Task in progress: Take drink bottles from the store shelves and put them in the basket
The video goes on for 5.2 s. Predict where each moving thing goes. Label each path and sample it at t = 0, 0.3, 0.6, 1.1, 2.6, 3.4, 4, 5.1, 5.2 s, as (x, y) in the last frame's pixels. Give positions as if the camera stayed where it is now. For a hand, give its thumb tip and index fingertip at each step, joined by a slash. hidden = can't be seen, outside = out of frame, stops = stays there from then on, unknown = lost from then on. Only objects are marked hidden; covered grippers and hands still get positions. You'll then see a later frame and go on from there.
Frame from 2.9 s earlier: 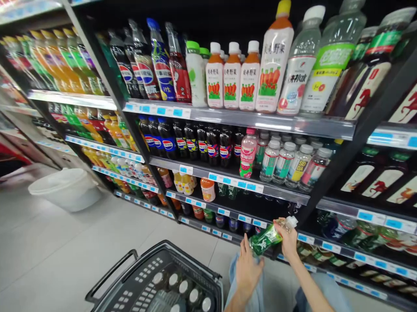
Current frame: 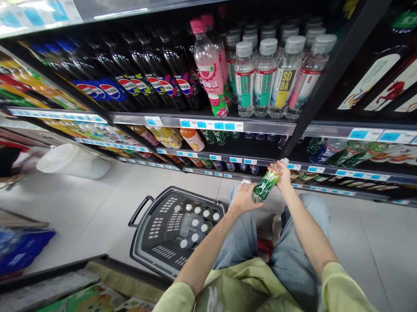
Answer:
green-label drink bottle with white cap: (268, 183) (265, 183) (265, 184) (265, 184) (267, 234) (224, 232) (171, 234) (182, 238) (183, 237)
left hand: (263, 205)/(259, 185) (262, 204)/(259, 186) (262, 204)/(258, 184) (257, 199)/(257, 183) (250, 242)/(255, 231) (192, 252)/(191, 241) (161, 238)/(159, 235) (181, 242)/(177, 239) (181, 240)/(178, 238)
right hand: (276, 160)/(277, 164) (274, 160)/(273, 163) (274, 160)/(273, 164) (269, 161)/(266, 164) (250, 242)/(247, 235) (250, 233)/(240, 226) (245, 225)/(242, 220) (239, 212)/(244, 221) (237, 211)/(244, 221)

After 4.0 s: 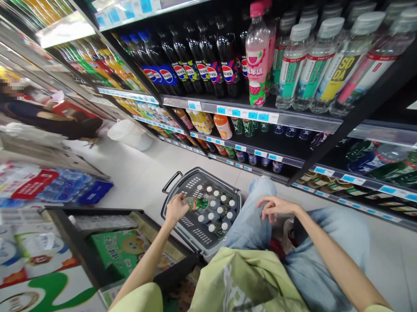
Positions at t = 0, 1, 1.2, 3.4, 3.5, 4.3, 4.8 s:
green-label drink bottle with white cap: (194, 204) (199, 212) (200, 211) hidden hidden hidden hidden
green-label drink bottle with white cap: (250, 127) (250, 127) (250, 127) hidden hidden (268, 155) (280, 184)
left hand: (186, 204)/(185, 202) (198, 215)/(195, 211) (199, 214)/(196, 211) unknown
right hand: (262, 213)/(258, 208) (256, 200)/(260, 210) (255, 199)/(260, 210) (255, 194)/(256, 204) (254, 194)/(255, 204) (270, 176)/(284, 164) (276, 177)/(282, 175)

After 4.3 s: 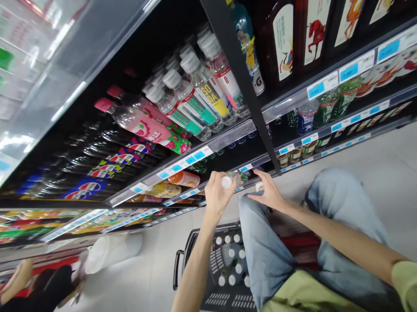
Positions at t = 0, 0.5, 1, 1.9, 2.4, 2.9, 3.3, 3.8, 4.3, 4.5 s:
green-label drink bottle with white cap: (233, 180) (266, 191) (273, 184) (275, 186) (275, 186) (275, 181) (272, 185) (278, 184) (275, 183) (273, 185)
left hand: (235, 177)/(228, 178) (264, 205)/(257, 193) (285, 212)/(264, 189) (289, 216)/(266, 193) (289, 217)/(265, 193) (285, 212)/(264, 191) (282, 214)/(265, 193) (284, 215)/(268, 194) (281, 207)/(263, 191) (278, 210)/(263, 194)
right hand: (250, 195)/(252, 175) (256, 192)/(260, 183) (275, 166)/(268, 172) (277, 159)/(265, 174) (277, 158)/(266, 174) (283, 157)/(268, 169) (277, 158)/(264, 170) (285, 154)/(271, 163) (282, 156)/(273, 163) (278, 158)/(270, 163)

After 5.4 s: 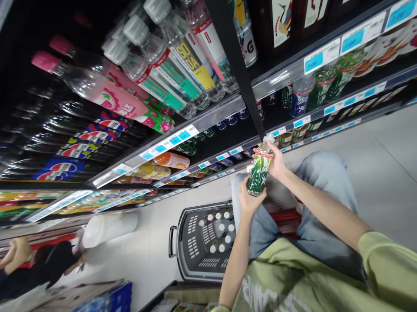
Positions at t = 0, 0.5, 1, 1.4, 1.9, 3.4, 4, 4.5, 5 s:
right hand: (266, 141)/(260, 145) (264, 142)/(262, 146) (266, 142)/(264, 146) (263, 145)/(261, 147) stops

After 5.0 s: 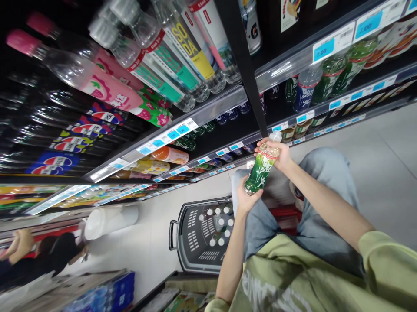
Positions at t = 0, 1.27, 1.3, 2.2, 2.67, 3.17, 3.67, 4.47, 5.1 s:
green-label drink bottle with white cap: (262, 166) (265, 170) (265, 170) (265, 170) (266, 176) (265, 205) (272, 220) (252, 226) (215, 244)
left hand: (263, 189)/(251, 176) (271, 195)/(258, 173) (271, 195)/(259, 173) (271, 188)/(261, 175) (284, 187)/(269, 177) (262, 214)/(262, 215) (254, 235)/(258, 222) (233, 250)/(235, 237) (195, 268)/(192, 261)
right hand: (266, 143)/(265, 142) (260, 150)/(261, 149) (260, 150)/(261, 149) (253, 150)/(254, 151) (247, 170)/(253, 159) (253, 212)/(245, 197) (263, 236)/(249, 227) (260, 233)/(250, 223) (241, 212)/(240, 203)

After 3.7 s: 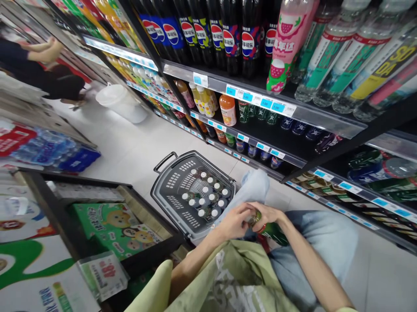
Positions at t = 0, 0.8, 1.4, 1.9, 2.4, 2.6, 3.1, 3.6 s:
green-label drink bottle with white cap: (268, 228) (257, 218) (225, 203) (181, 183) (190, 185) (196, 189) stops
left hand: (243, 224)/(256, 219) (233, 220)/(245, 212) (200, 204)/(201, 197) (173, 182)/(172, 178) (188, 186)/(186, 183) (195, 192)/(194, 188) unknown
right hand: (252, 232)/(244, 215) (257, 227)/(250, 214) (256, 200)/(254, 194) (259, 192)/(261, 190) (259, 187)/(262, 189) (258, 185)/(262, 188) stops

